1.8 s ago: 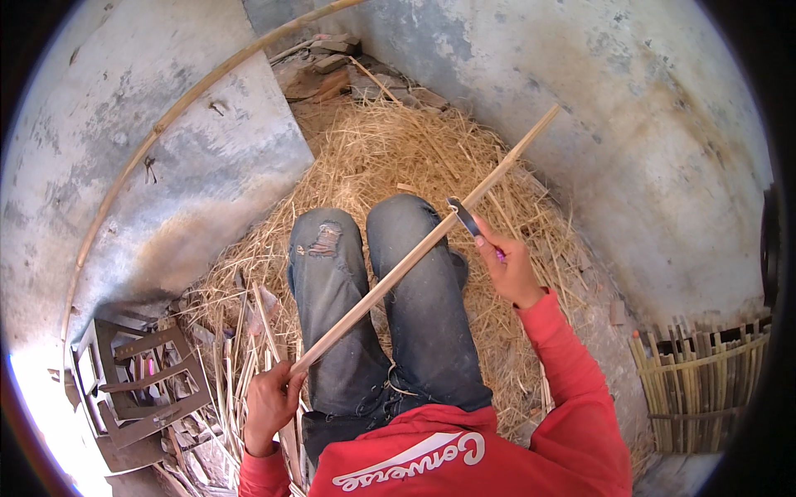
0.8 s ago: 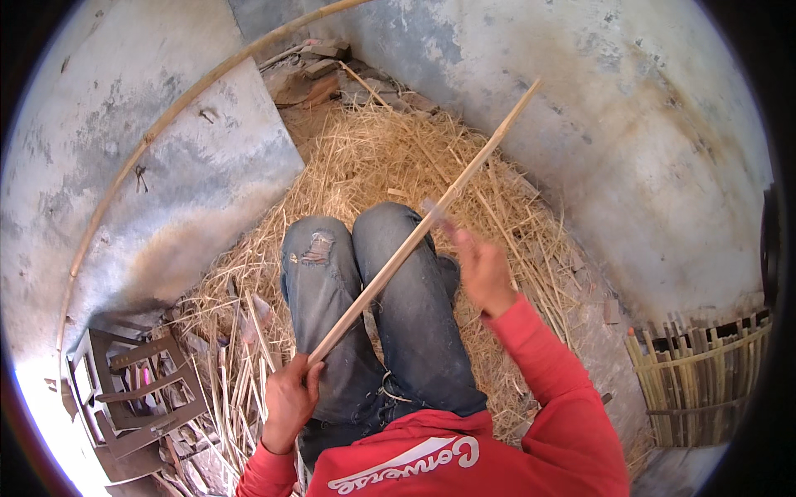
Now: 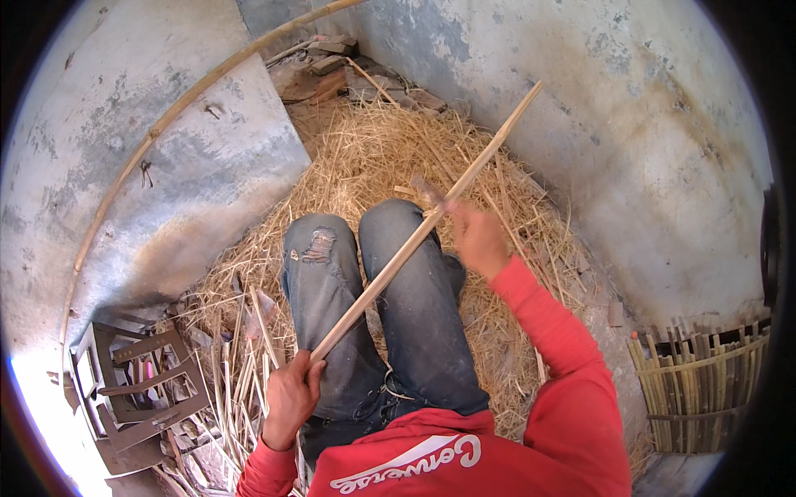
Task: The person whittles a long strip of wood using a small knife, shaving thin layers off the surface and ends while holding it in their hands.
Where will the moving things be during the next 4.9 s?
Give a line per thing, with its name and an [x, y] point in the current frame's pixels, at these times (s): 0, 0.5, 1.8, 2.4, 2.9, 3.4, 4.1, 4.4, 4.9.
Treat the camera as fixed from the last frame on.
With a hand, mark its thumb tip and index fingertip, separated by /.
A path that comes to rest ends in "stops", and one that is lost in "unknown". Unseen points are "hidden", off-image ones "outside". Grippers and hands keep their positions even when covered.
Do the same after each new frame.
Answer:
long flat bamboo strip: [412, 244] [410, 244] [406, 244] [414, 240] [411, 234] [422, 226] [323, 47] [292, 254] [369, 281]
small knife with pink handle: [445, 205] [444, 202] [427, 219] [470, 169] [430, 214] [408, 291] [490, 170] [467, 186] [429, 228]
left hand: [319, 363]/[308, 370] [319, 365]/[310, 370] [320, 368]/[309, 375] [351, 354]/[339, 358] [351, 350]/[338, 357] [364, 345]/[350, 355] [415, 304]/[403, 258] [299, 258]/[273, 222] [365, 286]/[361, 303]
right hand: [459, 199]/[461, 212] [463, 186]/[463, 198] [446, 216]/[446, 223] [466, 176]/[469, 197] [442, 213]/[444, 225] [415, 273]/[426, 284] [436, 203]/[467, 200] [446, 234]/[453, 216] [428, 240]/[429, 239]

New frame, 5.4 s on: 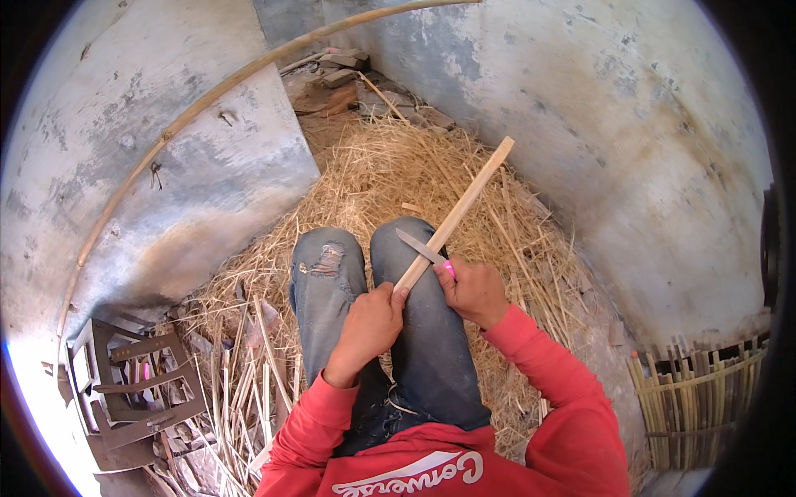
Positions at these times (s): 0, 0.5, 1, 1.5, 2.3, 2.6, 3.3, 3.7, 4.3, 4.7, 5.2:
long flat bamboo strip: [399, 293] [373, 320] [389, 309] [388, 312] [394, 313] [393, 310] [398, 306] [398, 309] [390, 308] [390, 294] [407, 283]
small knife with pink handle: [443, 262] [548, 194] [461, 248] [470, 207] [483, 185] [468, 188] [446, 199] [404, 286] [462, 220] [481, 200] [426, 261]
left hand: [403, 289]/[391, 305] [378, 316]/[370, 331] [392, 309]/[383, 329] [379, 316]/[376, 343] [389, 315]/[386, 343] [380, 320]/[380, 345] [390, 324]/[394, 347] [389, 323]/[394, 345] [354, 379]/[354, 359] [295, 395]/[303, 394] [372, 337]/[383, 342]
right hand: [434, 271]/[451, 277] [539, 186]/[540, 194] [454, 250]/[463, 260] [464, 210]/[473, 222] [475, 190]/[489, 210] [465, 191]/[473, 204] [456, 203]/[445, 182] [427, 289]/[410, 274] [457, 225]/[459, 204] [480, 206]/[480, 186] [436, 268]/[427, 246]

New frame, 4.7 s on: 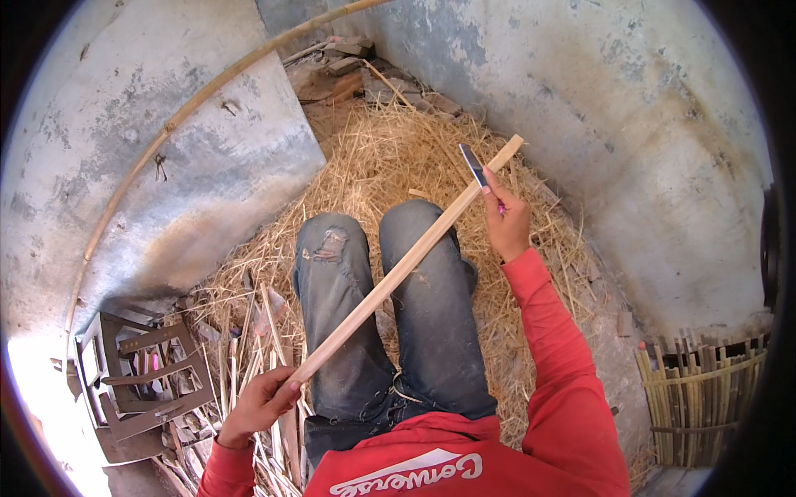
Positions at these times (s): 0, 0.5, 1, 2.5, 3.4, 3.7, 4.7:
long flat bamboo strip: [392, 280] [409, 268] [415, 268] [400, 281] [276, 81] [338, 61] [408, 47]
small knife with pink handle: [484, 184] [428, 246] [459, 247] [422, 232] [468, 85] [391, 27] [423, 81]
left hand: [297, 383]/[305, 382] [374, 323]/[386, 329] [395, 298]/[413, 299] [372, 320]/[393, 302] [280, 99]/[302, 80] [344, 77]/[355, 67] [378, 50]/[355, 6]
right hand: [483, 191]/[483, 170] [438, 254]/[430, 231] [454, 250]/[450, 225] [428, 240]/[412, 213] [423, 83]/[433, 77] [354, 36]/[362, 23] [403, 88]/[401, 77]

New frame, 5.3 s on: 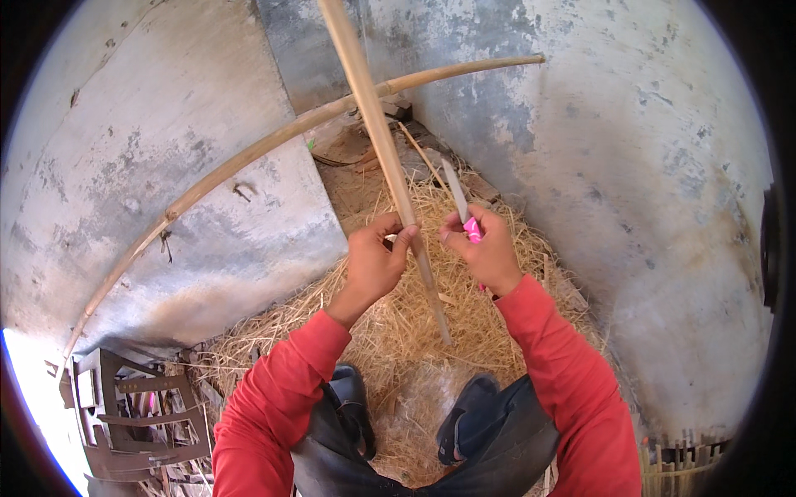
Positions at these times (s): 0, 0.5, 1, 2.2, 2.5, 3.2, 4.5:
long flat bamboo strip: [403, 205] [444, 190] [439, 194] [414, 200] [382, 192] [329, 217] [340, 230]
small knife with pink handle: [469, 221] [467, 211] [460, 217] [453, 214] [427, 230] [478, 216] [361, 211]
left hand: [412, 229]/[413, 225] [431, 269]/[425, 263] [430, 270]/[423, 259] [414, 241]/[412, 225] [342, 101]/[362, 85] [259, 82]/[308, 121] [293, 113]/[310, 62]
right hand: [443, 233]/[446, 225] [440, 215]/[445, 207] [436, 221]/[445, 218] [435, 225]/[434, 207] [412, 238]/[410, 227] [462, 212]/[452, 198] [391, 299]/[383, 228]

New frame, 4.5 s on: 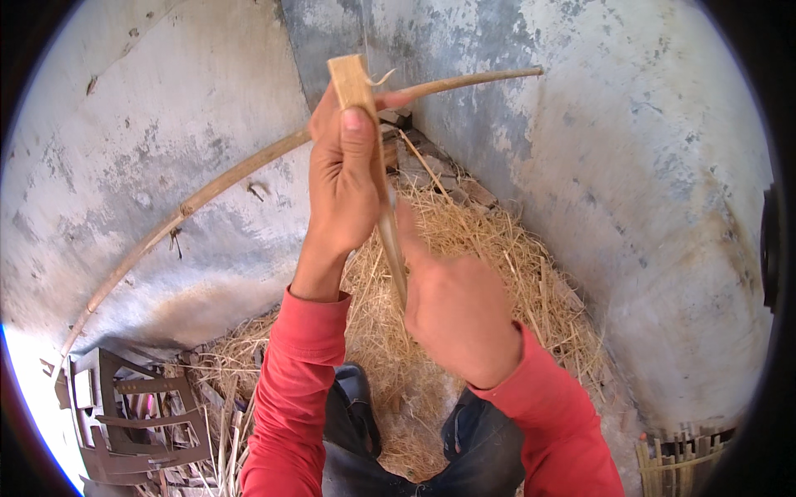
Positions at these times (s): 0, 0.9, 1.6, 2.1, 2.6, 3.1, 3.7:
long flat bamboo strip: [384, 217] [346, 228] [375, 223] [364, 218] [373, 234] [385, 238] [374, 240]
small knife with pink handle: [393, 205] [363, 219] [401, 165] [365, 168] [391, 245] [414, 303] [419, 327]
left hand: [353, 110]/[359, 66] [299, 111]/[355, 117] [343, 100]/[373, 88] [331, 109]/[357, 86] [348, 109]/[375, 85] [349, 110]/[386, 87] [314, 108]/[358, 91]
right hand: [418, 286]/[412, 221] [376, 294]/[370, 232] [430, 242]/[419, 173] [380, 249]/[385, 176] [410, 266]/[402, 213] [417, 312]/[414, 285] [423, 340]/[421, 318]

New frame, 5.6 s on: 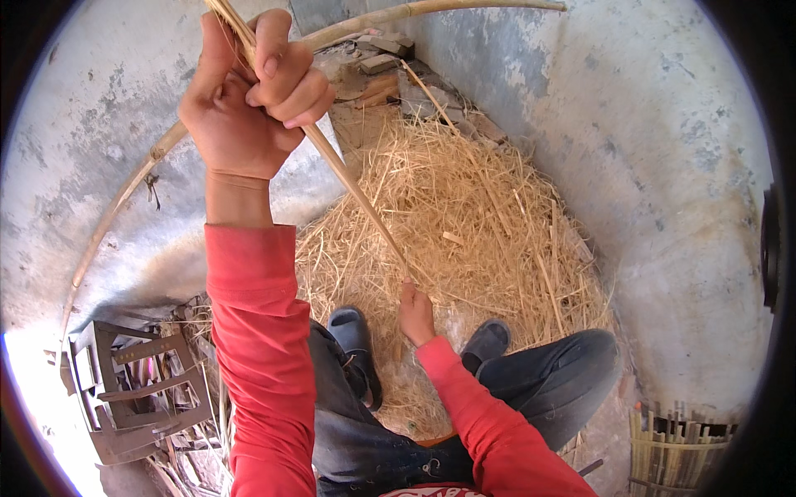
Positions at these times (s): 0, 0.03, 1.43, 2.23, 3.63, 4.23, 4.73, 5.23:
long flat bamboo strip: [353, 189] [355, 188] [379, 159] [375, 148] [333, 357] [332, 491] [397, 402] [426, 340]
small knife with pink handle: [409, 278] [408, 277] [388, 142] [392, 171] [425, 335] [502, 392] [566, 360] [465, 359]
left hand: [205, 18]/[246, 74] [210, 11]/[250, 70] outside/[352, 20] outside [101, 324]/[153, 317] outside [305, 485]/[286, 478] [369, 402]/[364, 397]
right hand: [407, 281]/[403, 305] [410, 284]/[408, 305] [398, 175]/[393, 228] [399, 195]/[398, 242] [421, 304]/[414, 316] [476, 388]/[466, 383] [547, 350]/[536, 344] [459, 377]/[462, 367]

